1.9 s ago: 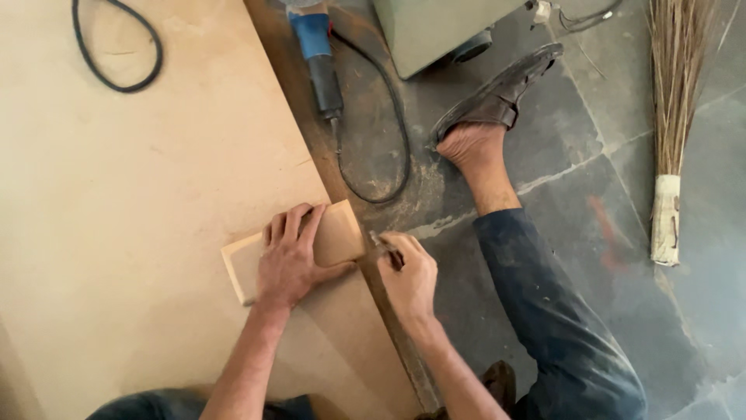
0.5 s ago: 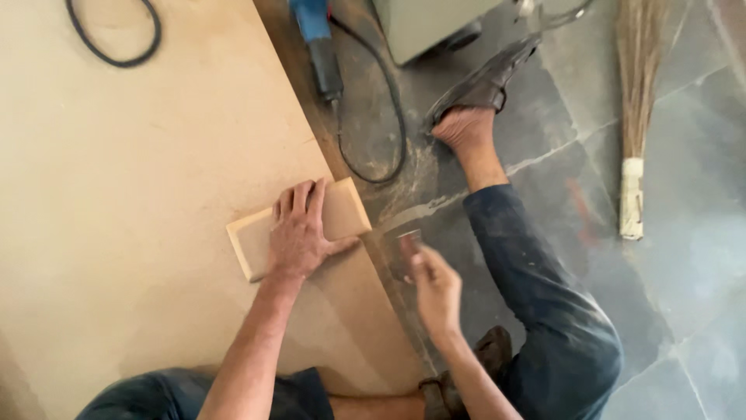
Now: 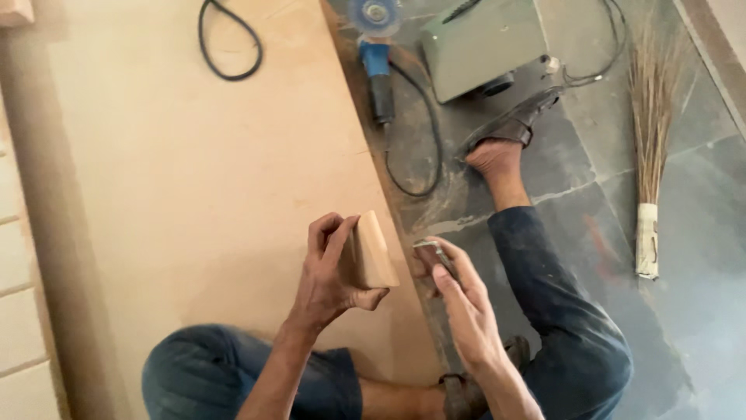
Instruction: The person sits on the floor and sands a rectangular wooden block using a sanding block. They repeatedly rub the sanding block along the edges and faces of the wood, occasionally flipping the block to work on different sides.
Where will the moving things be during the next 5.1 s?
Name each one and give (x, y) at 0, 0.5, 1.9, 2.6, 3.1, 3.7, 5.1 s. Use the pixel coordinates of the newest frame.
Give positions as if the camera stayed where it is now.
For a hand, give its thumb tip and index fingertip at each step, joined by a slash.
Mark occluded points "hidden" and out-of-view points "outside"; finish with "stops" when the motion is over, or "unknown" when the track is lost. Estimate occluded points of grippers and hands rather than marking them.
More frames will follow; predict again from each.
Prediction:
rectangular beveled wooden block: (371, 251) (352, 254) (361, 251) (363, 261) (362, 254) (370, 251) (374, 254)
folded sandpaper sanding block: (434, 259) (391, 248) hidden hidden (387, 264) hidden (372, 179)
left hand: (390, 290)/(353, 216) (368, 302)/(323, 221) (369, 278)/(324, 224) (362, 279)/(323, 228) (362, 274)/(325, 225) (370, 262)/(337, 217) (384, 273)/(353, 218)
right hand: (438, 270)/(431, 241) (376, 246)/(376, 236) (343, 262)/(344, 225) (354, 294)/(368, 257) (367, 271)/(391, 246) (380, 287)/(397, 263) (357, 187)/(383, 164)

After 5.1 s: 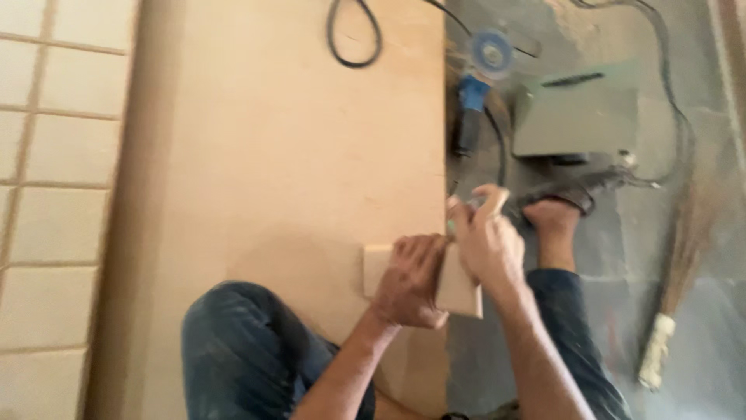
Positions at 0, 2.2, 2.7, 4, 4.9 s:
rectangular beveled wooden block: (424, 275) outside hidden hidden hidden
rectangular beveled wooden block: hidden hidden (397, 218) (439, 220) (440, 219)
folded sandpaper sanding block: (472, 207) hidden (476, 293) hidden hidden
left hand: (449, 298)/(446, 235) outside (413, 241)/(379, 209) (437, 251)/(422, 222) (437, 245)/(423, 218)
right hand: (457, 209)/(484, 197) (386, 270)/(398, 269) (480, 267)/(478, 275) (444, 224)/(454, 230) (454, 168)/(471, 159)

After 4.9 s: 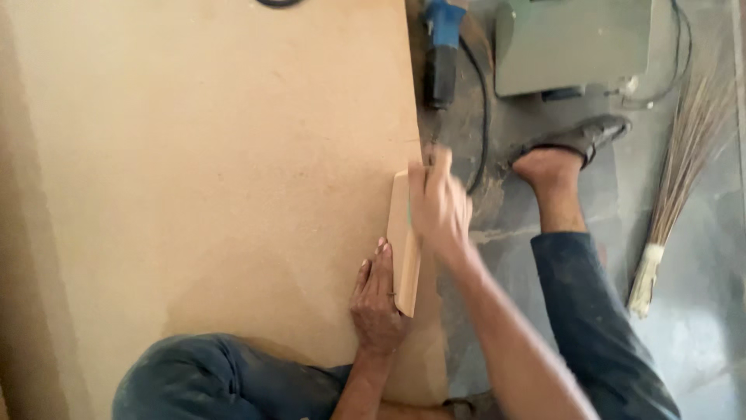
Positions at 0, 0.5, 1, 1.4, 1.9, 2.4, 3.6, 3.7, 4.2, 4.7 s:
rectangular beveled wooden block: (404, 241) (406, 233) (406, 223) (410, 229) (413, 216) (418, 217) (414, 213) (412, 221) (414, 222) (418, 219)
left hand: (404, 278)/(381, 243) (403, 270)/(381, 238) (405, 265)/(386, 235) (401, 269)/(383, 235) (413, 267)/(389, 230) (407, 264)/(393, 229) stops
right hand: (414, 167)/(436, 149) (400, 261)/(422, 233) (396, 266)/(425, 249) (418, 111)/(430, 118) (408, 236)/(436, 212) (408, 260)/(432, 244) (412, 199)/(447, 177) (409, 258)/(438, 236) (428, 141)/(442, 143) (438, 110)/(443, 111)

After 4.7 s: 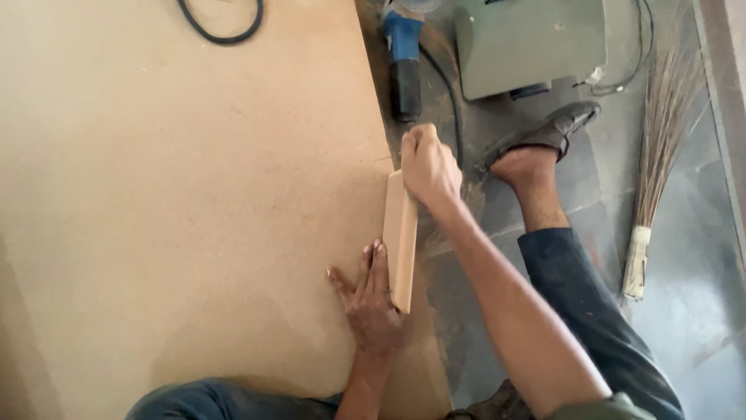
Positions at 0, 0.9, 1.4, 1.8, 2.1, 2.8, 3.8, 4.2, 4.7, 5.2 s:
rectangular beveled wooden block: (400, 240) (401, 237) (402, 242) (410, 254) (426, 285) (432, 267) (398, 249) stops
folded sandpaper sanding block: hidden hidden hidden (414, 340) (473, 325) (442, 295) (428, 277) (411, 250) (417, 277) (430, 274)
left hand: (397, 286)/(376, 249) (399, 284)/(379, 250) (398, 288)/(380, 247) (399, 290)/(384, 256) (395, 332)/(391, 288) (418, 297)/(391, 272) (390, 212)/(380, 185) (384, 212)/(378, 183) (379, 218)/(376, 187) (379, 218)/(378, 183)
right hand: (408, 135)/(414, 134) (399, 222)/(428, 200) (415, 134)/(425, 139) (416, 301)/(432, 283) (462, 335)/(476, 315) (426, 301)/(432, 280) (441, 294)/(434, 267) (430, 273)/(418, 245) (445, 303)/(425, 276) (424, 278)/(433, 262)

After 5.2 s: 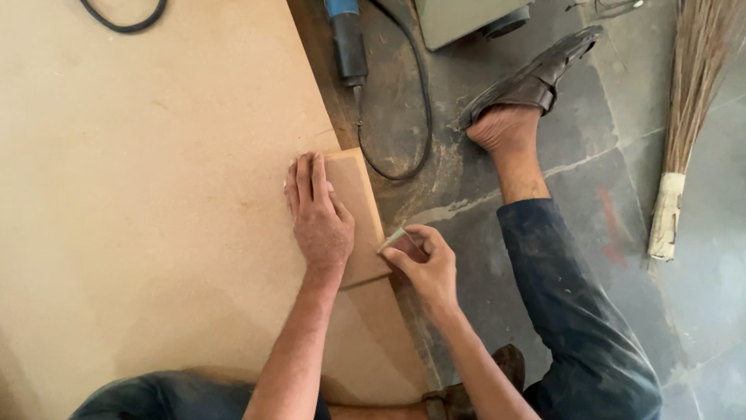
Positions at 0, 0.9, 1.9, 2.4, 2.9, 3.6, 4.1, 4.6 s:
folded sandpaper sanding block: (401, 245) (354, 153) (376, 215) (387, 245) (389, 257) hidden hidden hidden
right hand: (393, 250)/(407, 230) (359, 156)/(362, 156) (375, 228)/(380, 214) (386, 252)/(384, 250) (384, 261)/(384, 255) (355, 140)/(359, 146) (373, 229)/(378, 221) (382, 246)/(382, 243)

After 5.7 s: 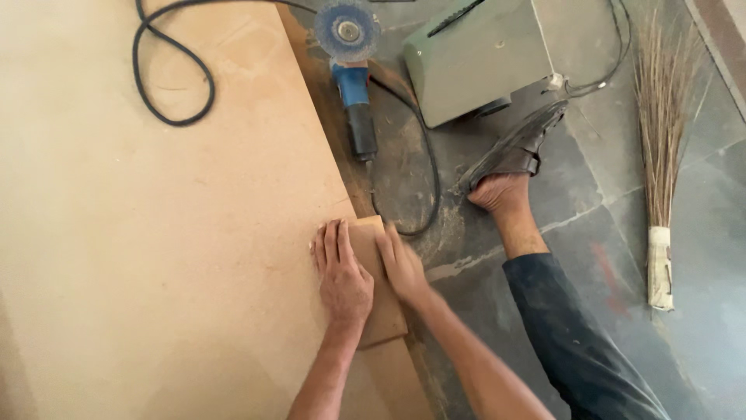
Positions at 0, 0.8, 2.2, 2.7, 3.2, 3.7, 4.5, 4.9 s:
rectangular beveled wooden block: (371, 281) (337, 314) (345, 297) (341, 292) (344, 292) (343, 295) (343, 290) (340, 288)
folded sandpaper sanding block: hidden (439, 325) (390, 256) (403, 283) (400, 300) (400, 303) (405, 286) (398, 270)
left hand: (351, 259)/(341, 221) (394, 357)/(371, 277) (403, 310)/(367, 251) (403, 311)/(368, 248) (399, 305)/(369, 249) (394, 304)/(368, 249) (397, 307)/(367, 247) (400, 303)/(369, 246)
right hand: (383, 236)/(386, 223) (431, 327)/(430, 318) (401, 272)/(394, 250) (420, 299)/(405, 273) (406, 321)/(406, 293) (421, 327)/(405, 293) (391, 283)/(417, 276) (389, 264)/(401, 276)

